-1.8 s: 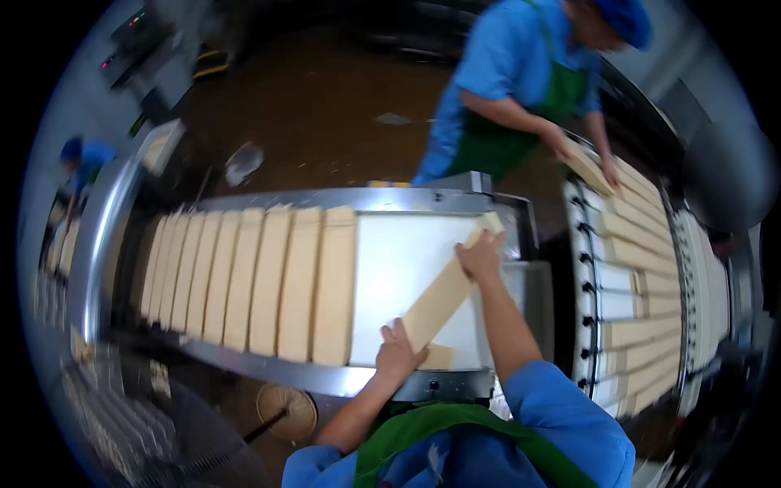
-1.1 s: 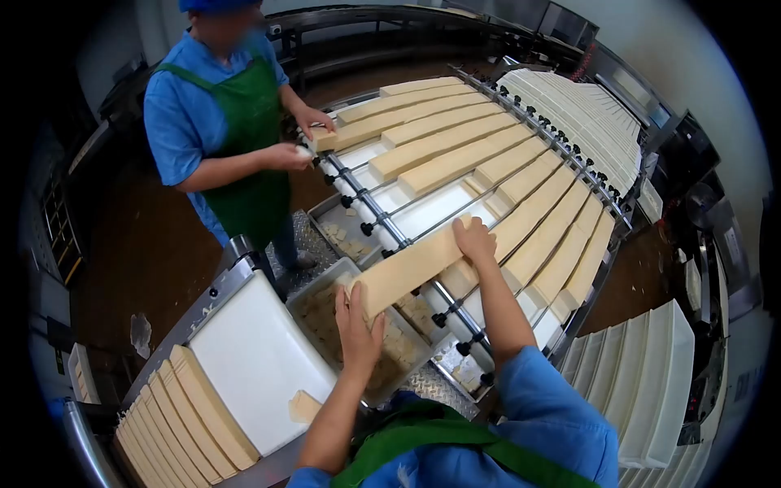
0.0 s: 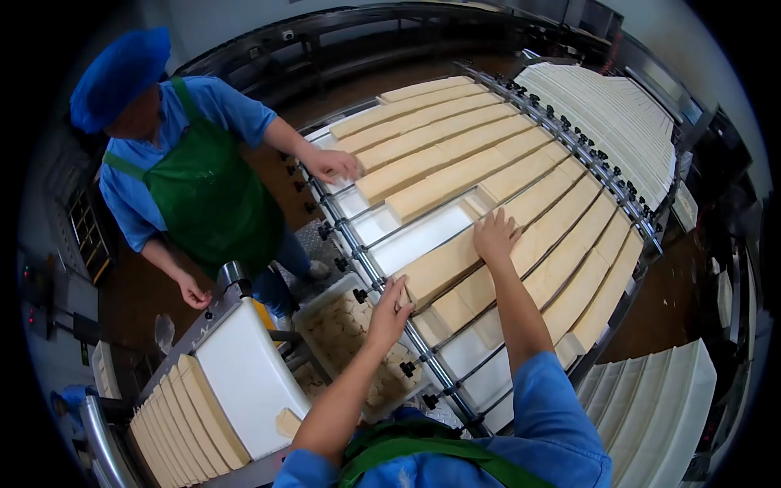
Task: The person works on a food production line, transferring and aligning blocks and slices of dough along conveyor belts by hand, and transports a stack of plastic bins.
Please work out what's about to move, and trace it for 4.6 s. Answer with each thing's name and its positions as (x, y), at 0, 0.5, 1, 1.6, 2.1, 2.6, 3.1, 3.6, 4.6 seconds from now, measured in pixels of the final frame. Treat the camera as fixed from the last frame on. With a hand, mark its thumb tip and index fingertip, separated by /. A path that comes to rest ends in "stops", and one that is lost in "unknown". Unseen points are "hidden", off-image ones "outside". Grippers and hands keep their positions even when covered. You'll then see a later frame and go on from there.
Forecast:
long beige dough block: (445, 262) (453, 258) (481, 238) (481, 238) (481, 238) (481, 238) (481, 238) (481, 238) hidden
long beige dough block: (199, 418) (199, 418) (199, 418) (212, 415) (218, 415) (261, 379) (347, 282) (401, 245) (426, 232)
left hand: (411, 305)/(402, 277) (314, 376)/(299, 359) (226, 466)/(217, 470) (236, 459)/(215, 461) (240, 458)/(217, 457) (255, 432)/(229, 417) (302, 345)/(272, 317) (352, 288)/(346, 262) (287, 371)/(272, 358)
right hand: (477, 225)/(495, 212) (453, 234)/(468, 217) (266, 422)/(251, 411) (185, 403)/(175, 380) (180, 386)/(183, 370) (246, 345)/(263, 319) (389, 233)/(428, 224) (455, 199)/(467, 204) (412, 221)/(431, 205)

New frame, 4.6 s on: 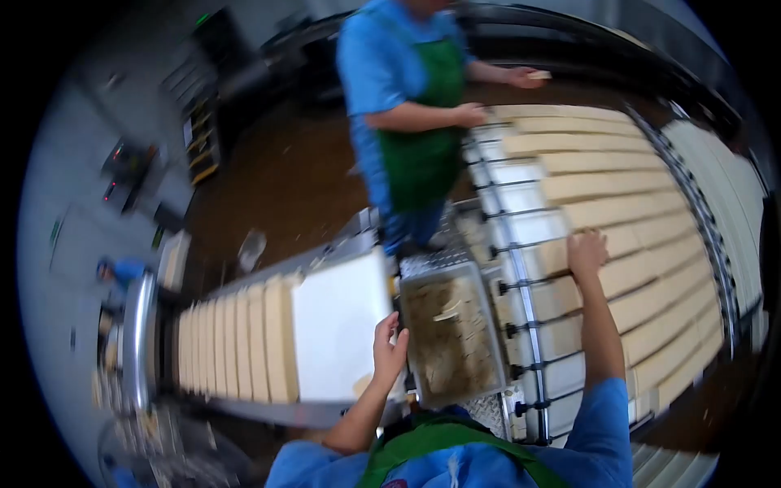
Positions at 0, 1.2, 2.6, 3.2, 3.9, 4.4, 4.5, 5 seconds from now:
long beige dough block: (571, 253) (613, 258) (613, 258) (613, 258) (613, 258) hidden hidden hidden
long beige dough block: (279, 339) (300, 343) (587, 442) (606, 432) (659, 400) stops
long beige dough block: (243, 344) (243, 344) (243, 344) (243, 344) (243, 344) (290, 336) stops
left hand: (405, 333)/(395, 315) (302, 392)/(279, 384) (512, 474)/(528, 483) (554, 456)/(566, 456) (462, 397)/(452, 373) (294, 392)/(268, 393) (292, 393)/(267, 393) (294, 382)/(269, 378)
right hand: (569, 238)/(588, 230) (274, 302)/(286, 283) (639, 405)/(643, 405) (647, 398)/(661, 398) (583, 353)/(606, 336) (418, 344)/(423, 319) (391, 343)/(394, 320) (281, 313)/(286, 292)

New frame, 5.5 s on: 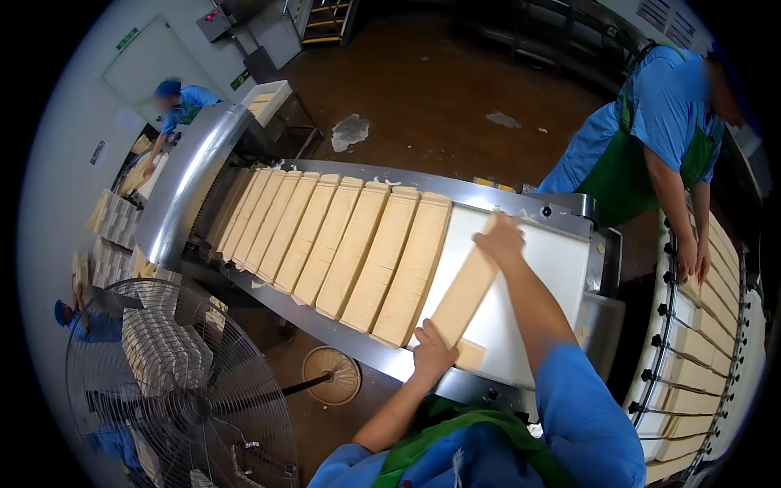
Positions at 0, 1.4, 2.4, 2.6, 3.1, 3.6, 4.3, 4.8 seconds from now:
long beige dough block: (470, 284) (655, 454) (663, 449) stops
long beige dough block: (381, 260) (381, 260) (381, 260) (381, 260) (419, 269) (437, 267) (472, 282) (603, 346)
left hand: (458, 345)/(424, 322) (630, 459)/(646, 454) (575, 398)/(589, 385) (571, 398)/(581, 389) (420, 342)/(389, 330) (440, 338)/(406, 317) (454, 343)/(426, 319) (560, 369)/(563, 336)
right hand: (477, 238)/(501, 214) (664, 445)/(674, 445) (635, 451)/(637, 448) (632, 448)/(634, 444) (605, 407)/(606, 400) (484, 282)/(499, 257) (487, 241)/(512, 219) (641, 343)/(656, 350)

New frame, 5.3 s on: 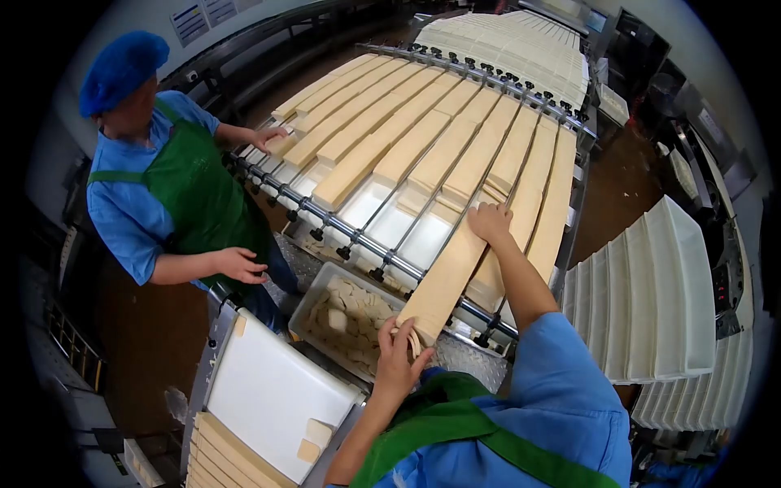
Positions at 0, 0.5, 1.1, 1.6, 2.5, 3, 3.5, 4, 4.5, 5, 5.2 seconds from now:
long beige dough block: (444, 277) (463, 247) (486, 210) (477, 214) (489, 205) stops
long beige dough block: (239, 468) (239, 468) (239, 468) (239, 468) (239, 468) (252, 446) (251, 437) (258, 433) (283, 381) (382, 289) (402, 267)
small stack of dough slices: hidden hidden (413, 302) (327, 397) (345, 407) hidden hidden hidden hidden hidden hidden
left hand: (431, 352)/(413, 321) (448, 306)/(434, 280) (413, 313)/(406, 283) (338, 397)/(317, 391) (351, 409)/(344, 400) (290, 485)/outside (287, 471)/(270, 484) (291, 470)/(273, 481) (289, 438)/(265, 438) (358, 358)/(327, 332) (381, 335)/(359, 305)
right hand: (473, 211)/(482, 211) (485, 196)/(494, 193) (441, 290)/(432, 280) (443, 283)/(433, 282) (430, 288)/(422, 285) (319, 381)/(311, 382) (231, 432)/(216, 413) (211, 434)/(200, 409) (250, 359)/(263, 329) (417, 226)/(438, 222) (435, 205)/(448, 204)

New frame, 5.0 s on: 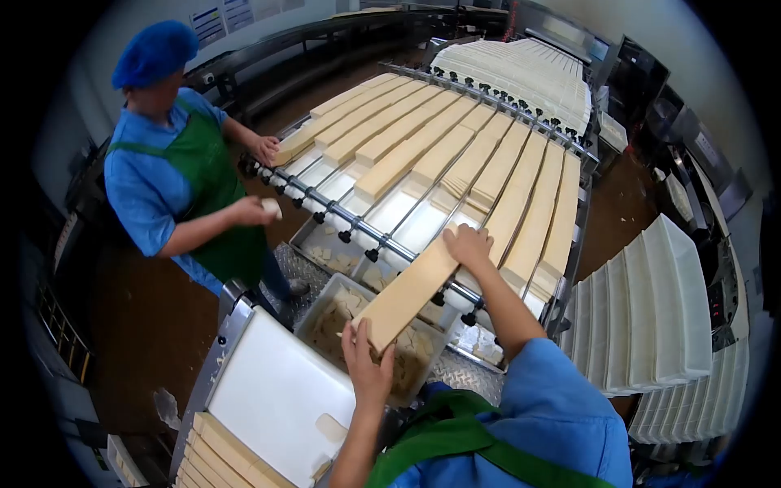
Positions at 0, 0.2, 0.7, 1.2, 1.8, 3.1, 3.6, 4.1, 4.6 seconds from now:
long beige dough block: (408, 290) (428, 269) (447, 245) (478, 216) (468, 220) (467, 218) (467, 218) (467, 218) hidden
small stack of dough slices: hidden hidden hidden (415, 286) (420, 262) (447, 251) (447, 251) (447, 251) hidden
small stack of dough slices: hidden hidden hidden (549, 277) (549, 277) (539, 296) (553, 268) hidden hidden
left hand: (390, 350)/(364, 322) (415, 327)/(396, 297) (435, 294)/(422, 268) (416, 300)/(407, 271) (406, 394)/(407, 385) (400, 393)/(402, 389) (400, 395)/(402, 390) (386, 372)/(380, 367) (400, 394)/(395, 391)
right hand: (445, 231)/(462, 230) (459, 215)/(468, 216) (472, 210)/(478, 202) (437, 277)/(435, 251) (425, 274)/(432, 241) (535, 316)/(539, 291) (548, 283)/(564, 252) (562, 348)/(583, 332) outside

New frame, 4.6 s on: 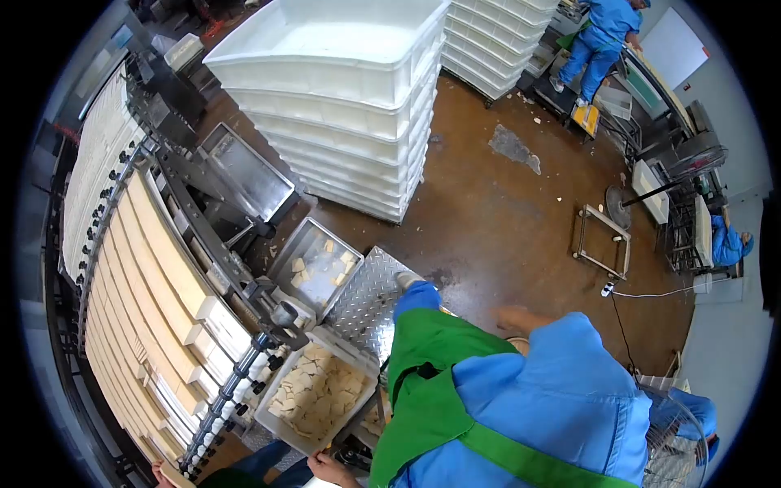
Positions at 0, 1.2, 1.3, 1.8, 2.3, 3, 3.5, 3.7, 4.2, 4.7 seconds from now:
stack of white plastic bins: (342, 98) (346, 81) (343, 81) (279, 118) (271, 145) (263, 161) (263, 161) (263, 161) hidden hidden
left hand: (319, 456)/(318, 455) (397, 100)/(374, 127) (388, 108)/(370, 134) (339, 129)/(322, 162) (356, 89)/(350, 101) (331, 74)/(329, 82) (259, 65)/(260, 71) (261, 74)/(263, 78) (167, 77)/(163, 78) (124, 91)/(122, 95)
right hand: (500, 324)/(503, 320) (492, 180)/(490, 178) (485, 160)/(483, 161) (487, 105)/(489, 109) (430, 64)/(432, 66) (341, 35)/(343, 37) (311, 26)/(314, 28) (269, 31)/(272, 32) (174, 44)/(173, 46) (126, 75)/(123, 76)

